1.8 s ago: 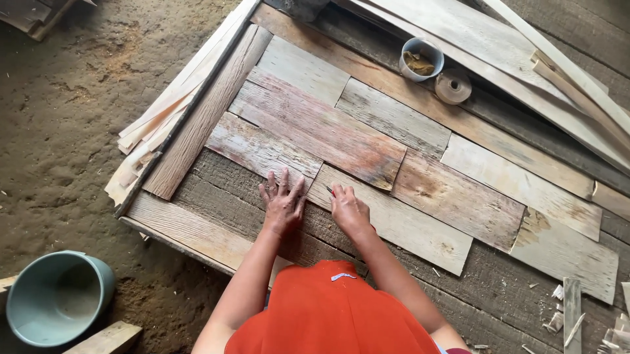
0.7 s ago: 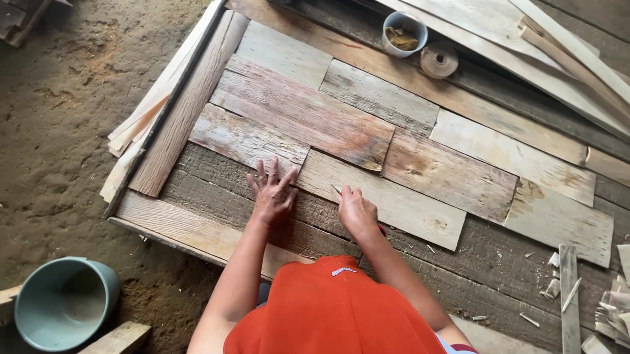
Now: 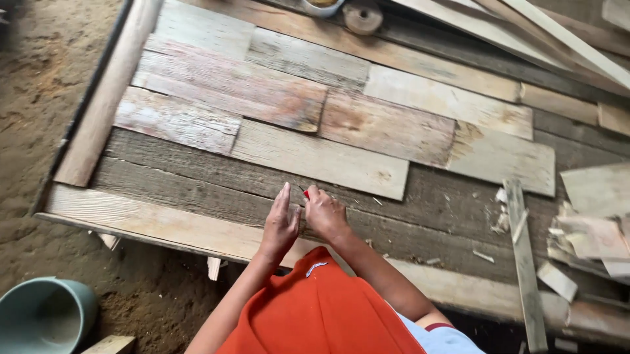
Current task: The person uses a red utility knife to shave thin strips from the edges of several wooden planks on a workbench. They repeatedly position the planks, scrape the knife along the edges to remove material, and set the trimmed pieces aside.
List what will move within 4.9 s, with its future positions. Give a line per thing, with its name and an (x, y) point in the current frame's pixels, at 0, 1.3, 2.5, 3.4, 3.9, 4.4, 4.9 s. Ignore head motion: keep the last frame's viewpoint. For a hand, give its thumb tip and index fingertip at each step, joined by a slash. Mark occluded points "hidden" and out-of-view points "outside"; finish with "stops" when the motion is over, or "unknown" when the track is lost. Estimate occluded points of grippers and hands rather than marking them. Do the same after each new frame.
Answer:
red utility knife: (308, 195) (540, 261) (550, 259) (593, 306) (604, 313) outside outside
narrow grey-green straightedge strip: (525, 264) (572, 261) (501, 242) (484, 252) stops
small pale wood offcut: (557, 281) (557, 281) (557, 281) (548, 277) (544, 275) (585, 296) (590, 300)
left hand: (300, 210)/(290, 185) (518, 250)/(508, 231) (490, 232)/(489, 215) (512, 256)/(514, 249) (551, 269)/(539, 261) (594, 293)/(594, 287) (600, 240)/(563, 229)
right hand: (307, 202)/(311, 200) (535, 270)/(545, 258) (515, 243)/(506, 225) (557, 273)/(558, 266) (572, 284)/(575, 276) (620, 306)/(619, 296) (602, 300)/(601, 290)

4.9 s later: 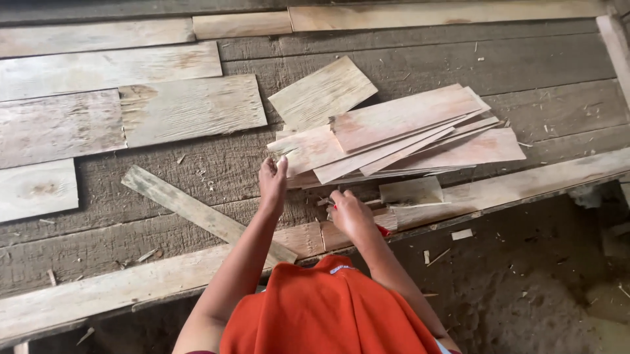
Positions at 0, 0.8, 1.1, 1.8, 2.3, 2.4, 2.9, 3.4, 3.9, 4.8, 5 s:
red utility knife: (374, 226) (412, 201) (410, 171) (347, 193) (271, 239) (263, 243) (278, 215) hidden hidden (443, 180) (426, 178)
narrow grey-green straightedge strip: (209, 217) (209, 217) (209, 217) (209, 217) (210, 224) (210, 225) (236, 183) (332, 162) (329, 149) stops
pink plank with reddish-brown end: (406, 117) (406, 117) (406, 117) (406, 117) (406, 117) (406, 117) (406, 117) (406, 117) (406, 117) (485, 105) (471, 73)
left hand: (285, 159)/(272, 160) (348, 163)/(334, 160) (390, 161)/(379, 163) (305, 183)/(303, 176) (230, 224)/(204, 225) (226, 224)/(191, 225) (243, 194)/(233, 185) (338, 175)/(322, 155) (406, 149)/(410, 137) (413, 138)/(403, 128) (392, 156)/(380, 143)
right hand: (332, 215)/(333, 204) (380, 180)/(376, 169) (407, 172)/(404, 163) (346, 197)/(343, 189) (272, 250)/(264, 236) (261, 253)/(255, 236) (263, 232)/(275, 209) (352, 192)/(363, 181) (423, 164)/(426, 159) (451, 151)/(456, 153) (430, 152)/(442, 145)

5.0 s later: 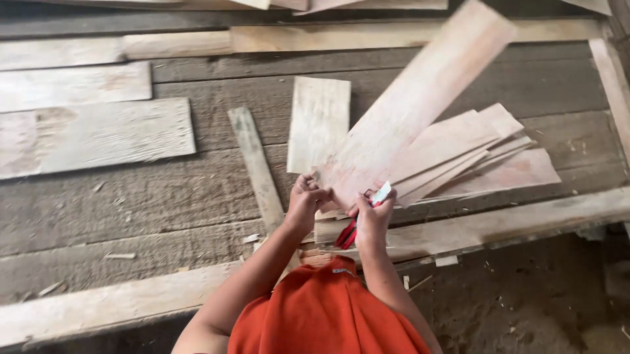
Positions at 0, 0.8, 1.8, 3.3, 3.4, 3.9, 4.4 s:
red utility knife: (354, 222) (232, 236) (243, 199) (254, 193) (279, 194) (342, 225) (362, 203)
pink plank with reddish-brown end: (413, 108) (135, 190) (136, 184) (191, 161) (232, 163) (297, 175) (306, 165)
pale plank with yellow stains: (453, 162) (453, 162) (453, 162) (453, 162) (453, 162) (424, 170) (416, 117)
left hand: (326, 192)/(315, 177) (152, 212)/(147, 212) (147, 205)/(149, 201) (186, 191)/(184, 178) (214, 183)/(212, 168) (283, 184)/(271, 162) (291, 171)/(281, 152)
right hand: (359, 194)/(376, 186) (212, 213)/(228, 191) (227, 175)/(235, 162) (249, 195)/(251, 180) (275, 196)/(277, 182) (333, 205)/(339, 195) (352, 196)/(349, 185)

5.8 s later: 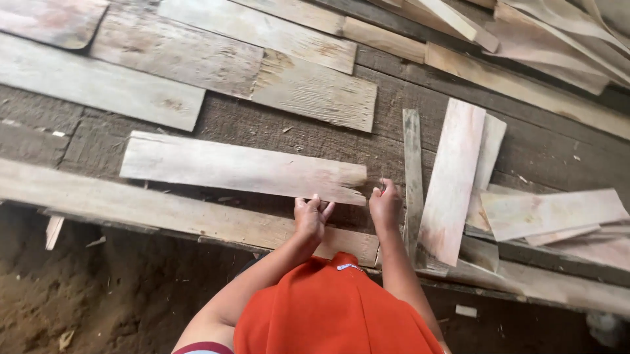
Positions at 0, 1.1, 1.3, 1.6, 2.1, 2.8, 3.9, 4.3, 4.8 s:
red utility knife: hidden (436, 178) (414, 247) (378, 267) (352, 265) (356, 267) (338, 221) (338, 219) (347, 179)
narrow grey-green straightedge strip: (412, 187) (435, 156) (376, 183) (341, 200) (331, 198) (332, 198) (330, 202) stops
pale plank with split jagged end: (244, 169) (235, 171) (228, 173) (233, 173) (234, 173) (233, 177) stops
left hand: (317, 195)/(311, 193) (349, 204)/(352, 160) (348, 203)/(347, 158) (327, 193)/(329, 156) (331, 197)/(332, 163) (332, 198)/(335, 163) (330, 202)/(335, 164) stops
right hand: (380, 189)/(381, 181) (418, 186)/(438, 170) (372, 216)/(383, 194) (340, 235)/(351, 211) (318, 228)/(335, 208) (322, 226)/(335, 210) (322, 224)/(337, 217) (321, 224)/(337, 218) (345, 184)/(347, 186)

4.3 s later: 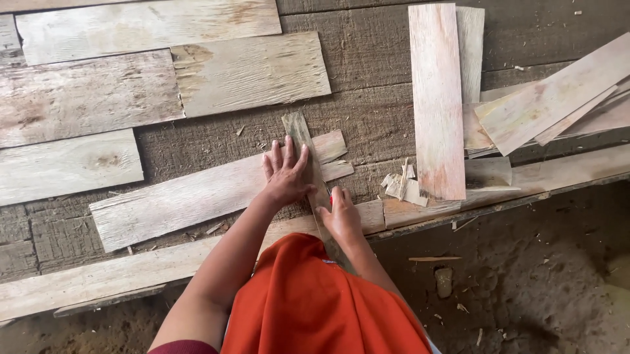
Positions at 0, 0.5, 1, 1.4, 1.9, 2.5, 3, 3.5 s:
red utility knife: (333, 201) (325, 158) (316, 152) (319, 159) (328, 189) (316, 149) (317, 153) (330, 193)
right hand: (318, 212)/(332, 200) (324, 166)/(328, 166) (315, 160)/(319, 157) (321, 169)/(323, 166) (327, 201)/(333, 194) (313, 158)/(319, 157) (318, 168)/(320, 166) (332, 204)/(336, 197)

